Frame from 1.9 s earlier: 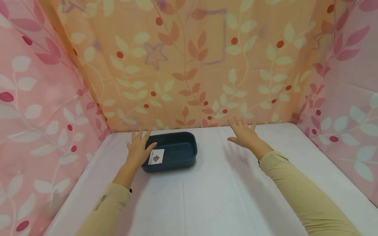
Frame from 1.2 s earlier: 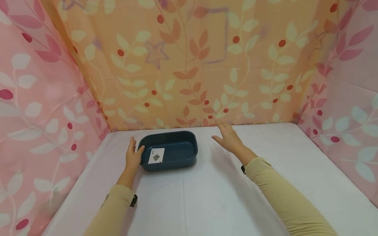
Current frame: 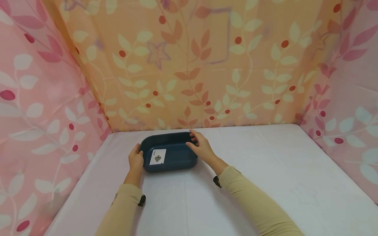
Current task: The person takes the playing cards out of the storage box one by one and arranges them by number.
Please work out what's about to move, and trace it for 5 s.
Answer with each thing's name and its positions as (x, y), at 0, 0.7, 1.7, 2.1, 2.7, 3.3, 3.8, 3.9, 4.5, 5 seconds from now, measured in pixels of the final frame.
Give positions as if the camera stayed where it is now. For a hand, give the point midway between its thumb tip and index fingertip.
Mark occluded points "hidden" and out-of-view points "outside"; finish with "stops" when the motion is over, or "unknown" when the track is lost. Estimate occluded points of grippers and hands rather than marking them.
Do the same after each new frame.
ace of spades playing card: (158, 157) (158, 157) (158, 157) (157, 158) (158, 157) (155, 158) (157, 153) (159, 152) (176, 145) (183, 140)
right hand: (187, 136) (172, 141) (160, 155) (160, 158) (162, 159) (158, 158) (159, 149) (161, 147) (179, 139) (187, 135)

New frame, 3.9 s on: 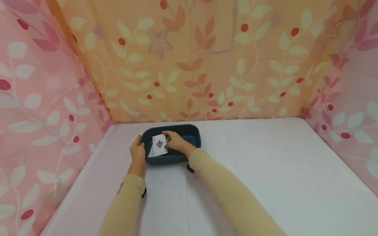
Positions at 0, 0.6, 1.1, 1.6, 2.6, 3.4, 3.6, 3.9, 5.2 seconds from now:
ace of spades playing card: (160, 145) (177, 138) (184, 134) (194, 132) (210, 128) (212, 130) (212, 130) (212, 131) (211, 136)
right hand: (162, 140) (181, 133) (189, 129) (199, 127) (215, 126) (217, 130) (218, 131) (218, 132) (221, 132)

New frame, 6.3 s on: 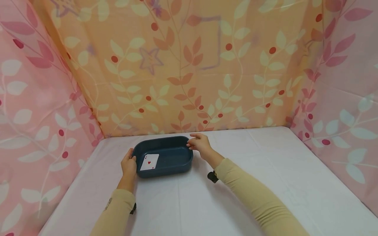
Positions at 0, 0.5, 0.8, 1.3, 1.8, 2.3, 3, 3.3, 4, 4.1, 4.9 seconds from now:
ace of hearts playing card: (149, 162) (149, 162) (149, 162) (149, 162) (149, 162) (149, 163) (149, 164) (149, 164) (149, 156) (151, 154) (167, 150)
right hand: (188, 138) (174, 143) (168, 147) (158, 153) (153, 160) (153, 165) (153, 164) (152, 164) (152, 149) (154, 147) (171, 143)

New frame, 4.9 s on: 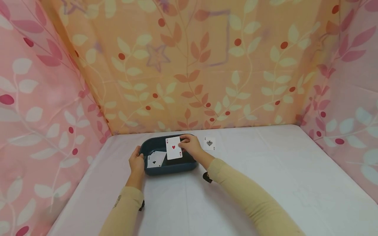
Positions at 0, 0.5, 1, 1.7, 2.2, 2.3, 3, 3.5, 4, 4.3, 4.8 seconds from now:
ace of hearts playing card: (174, 148) (184, 144) (191, 141) (199, 139) (206, 139) (208, 139) (214, 139) (219, 138) (224, 139) (227, 140) (229, 141)
right hand: (178, 141) (188, 138) (196, 135) (205, 134) (212, 134) (213, 134) (220, 134) (225, 134) (230, 135) (233, 136) (235, 138)

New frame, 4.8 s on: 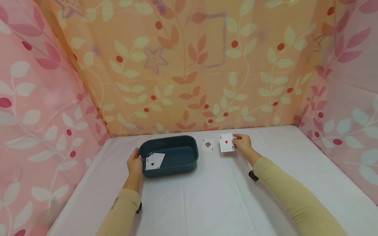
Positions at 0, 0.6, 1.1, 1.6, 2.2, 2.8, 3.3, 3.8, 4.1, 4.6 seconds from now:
right hand: (233, 139) (233, 139) (233, 140) (233, 137) (220, 135) (201, 138) (189, 143) (177, 148) (170, 150) (158, 158)

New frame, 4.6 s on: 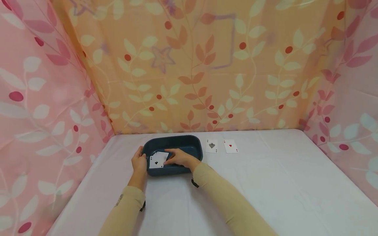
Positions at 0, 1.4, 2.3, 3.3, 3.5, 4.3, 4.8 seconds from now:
ace of clubs playing card: (157, 162) (157, 162) (157, 157) (174, 150) (176, 150) (186, 148) (192, 147)
right hand: (163, 157) (161, 163) (159, 153) (178, 145) (180, 145) (190, 143) (197, 142)

